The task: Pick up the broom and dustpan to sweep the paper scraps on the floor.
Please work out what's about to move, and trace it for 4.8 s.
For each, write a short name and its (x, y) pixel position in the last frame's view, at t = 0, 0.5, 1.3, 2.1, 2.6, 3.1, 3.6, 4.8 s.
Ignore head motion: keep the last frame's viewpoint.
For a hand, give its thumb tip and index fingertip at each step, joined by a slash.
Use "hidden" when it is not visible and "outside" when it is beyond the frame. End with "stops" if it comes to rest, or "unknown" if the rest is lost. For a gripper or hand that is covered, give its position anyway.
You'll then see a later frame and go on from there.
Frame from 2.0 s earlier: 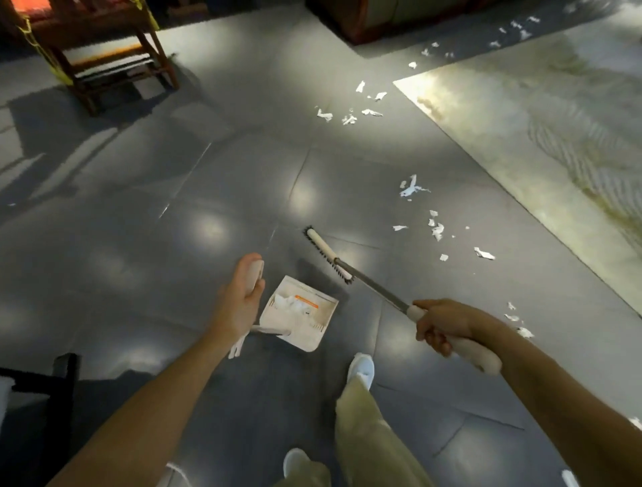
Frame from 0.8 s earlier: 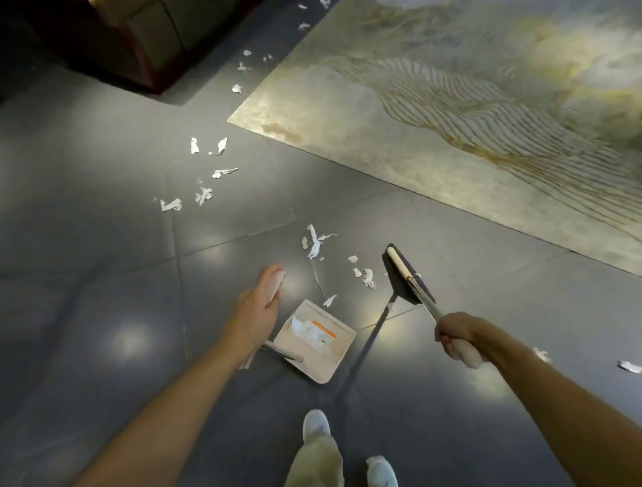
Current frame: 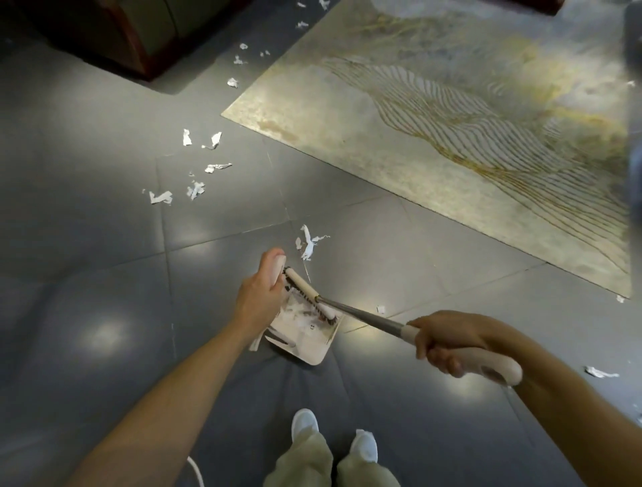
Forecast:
broom with white grip: (366, 317) (336, 228) (251, 307) (404, 355) (393, 350) (374, 293) (330, 323) outside
beige long-handled dustpan: (302, 329) (261, 309) (190, 311) (302, 334) (353, 332) (306, 313) (293, 304) outside
bunch of white paper scraps: (308, 243) (299, 228) hidden (309, 327) (369, 331) (312, 303) (297, 292) outside
left hand: (281, 273)/(284, 256) (210, 281)/(208, 262) (166, 252)/(167, 234) (308, 284)/(319, 269) (362, 269)/(373, 257) (287, 260)/(296, 248) (275, 242)/(281, 228) outside
right hand: (421, 359)/(413, 354) (362, 253)/(364, 252) (293, 332)/(291, 329) (408, 420)/(406, 411) (391, 396)/(395, 394) (383, 344)/(380, 331) (345, 380)/(339, 360) outside

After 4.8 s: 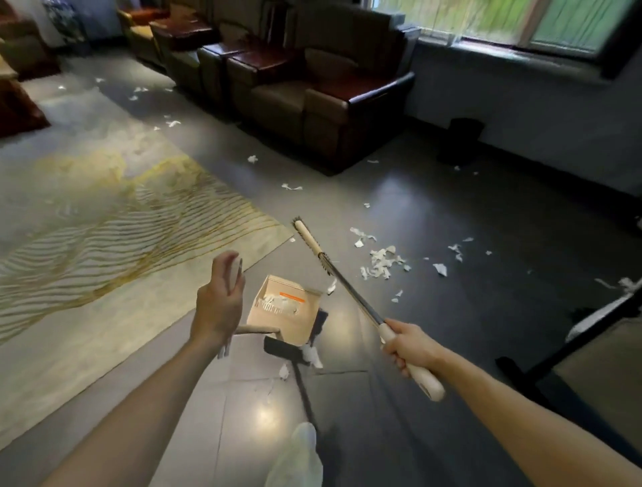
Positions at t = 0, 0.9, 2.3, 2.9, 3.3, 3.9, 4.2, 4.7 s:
broom with white grip: (356, 296) (509, 142) (515, 54) (521, 57) (518, 50) (523, 50) (521, 59) (522, 59)
beige long-handled dustpan: (284, 312) (482, 125) (492, 31) (493, 40) (491, 40) (493, 44) (499, 42) (496, 49)
bunch of white paper scraps: (278, 304) (476, 128) (490, 36) (498, 42) (493, 48) (493, 54) stops
left hand: (243, 271)/(237, 254) (458, 95)/(458, 85) (494, 21)/(503, 11) (497, 61)/(498, 60) (494, 65)/(500, 58) (486, 78)/(495, 72) stops
right hand: (387, 351)/(377, 320) (523, 161)/(518, 156) (518, 63)/(518, 63) (523, 62)/(526, 65) (520, 60)/(523, 55) (522, 63)/(526, 57) (521, 68)/(523, 67) (521, 67)/(523, 68)

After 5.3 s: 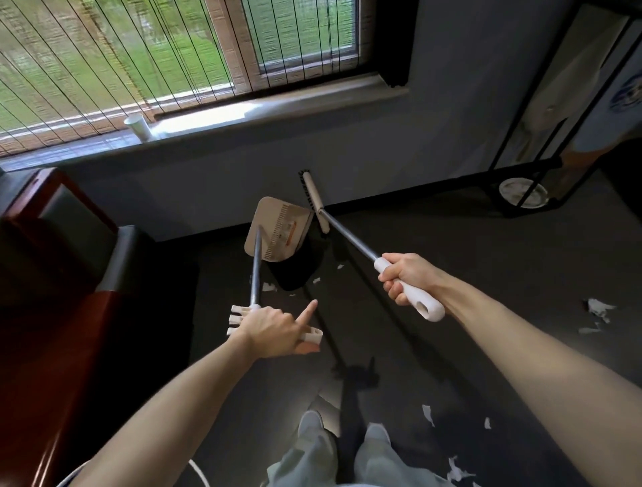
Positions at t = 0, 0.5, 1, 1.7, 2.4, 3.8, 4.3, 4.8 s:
broom with white grip: (354, 241) (368, 225) (396, 287) outside outside outside outside outside
beige long-handled dustpan: (276, 232) (237, 252) (288, 385) (506, 332) outside outside outside outside
left hand: (318, 346)/(317, 293) (248, 125)/(216, 90) (289, 241)/(289, 213) (558, 244)/(577, 212) outside outside outside outside
right hand: (381, 279)/(375, 254) (394, 261)/(388, 244) (408, 335)/(417, 307) outside outside outside outside outside

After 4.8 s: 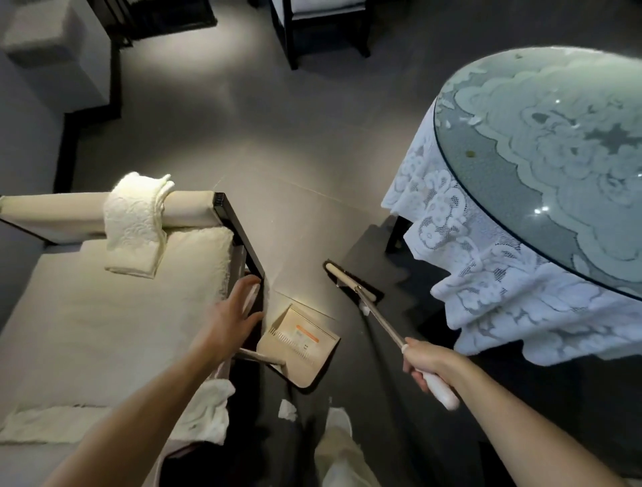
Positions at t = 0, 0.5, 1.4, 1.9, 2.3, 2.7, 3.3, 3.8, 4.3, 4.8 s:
broom with white grip: (381, 319) outside outside outside outside outside hidden outside outside hidden
beige long-handled dustpan: (297, 345) outside outside outside outside hidden hidden hidden hidden hidden
left hand: (263, 314)/(259, 281) outside/(201, 486) outside outside outside unknown
right hand: (411, 367)/(400, 343) outside outside outside outside outside unknown

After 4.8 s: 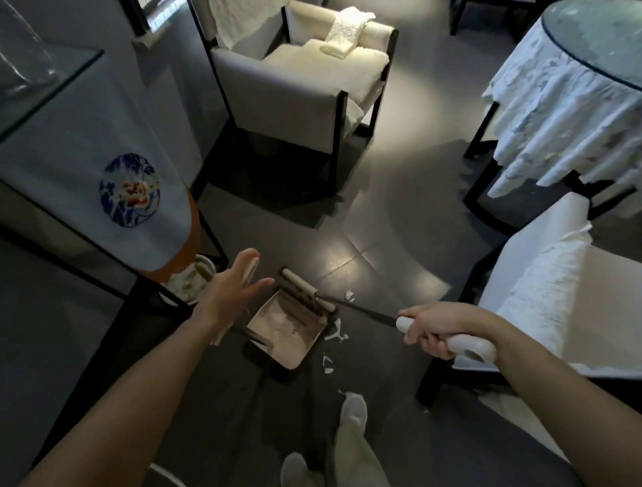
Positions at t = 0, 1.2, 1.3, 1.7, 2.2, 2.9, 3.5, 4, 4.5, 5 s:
broom with white grip: (363, 312) outside outside outside outside outside outside outside hidden outside
beige long-handled dustpan: (286, 329) outside outside outside outside outside hidden hidden hidden hidden
left hand: (271, 279)/(256, 253) (248, 442)/(232, 409) (246, 459)/(231, 425) outside outside outside unknown
right hand: (410, 340)/(392, 313) outside outside outside outside outside outside outside unknown

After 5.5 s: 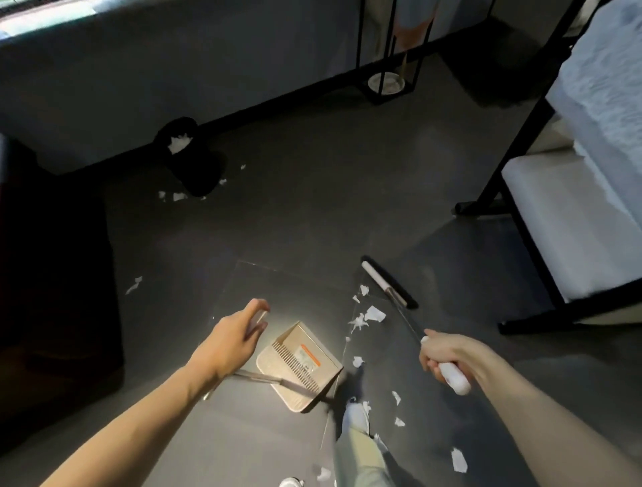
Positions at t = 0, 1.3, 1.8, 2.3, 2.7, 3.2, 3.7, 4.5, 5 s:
broom with white grip: (407, 319) outside outside outside outside outside outside outside hidden
beige long-handled dustpan: (298, 367) outside outside outside outside outside outside outside hidden
left hand: (268, 321)/(270, 308) outside outside outside outside outside outside outside unknown
right hand: (433, 364)/(425, 329) outside outside outside outside outside outside outside unknown

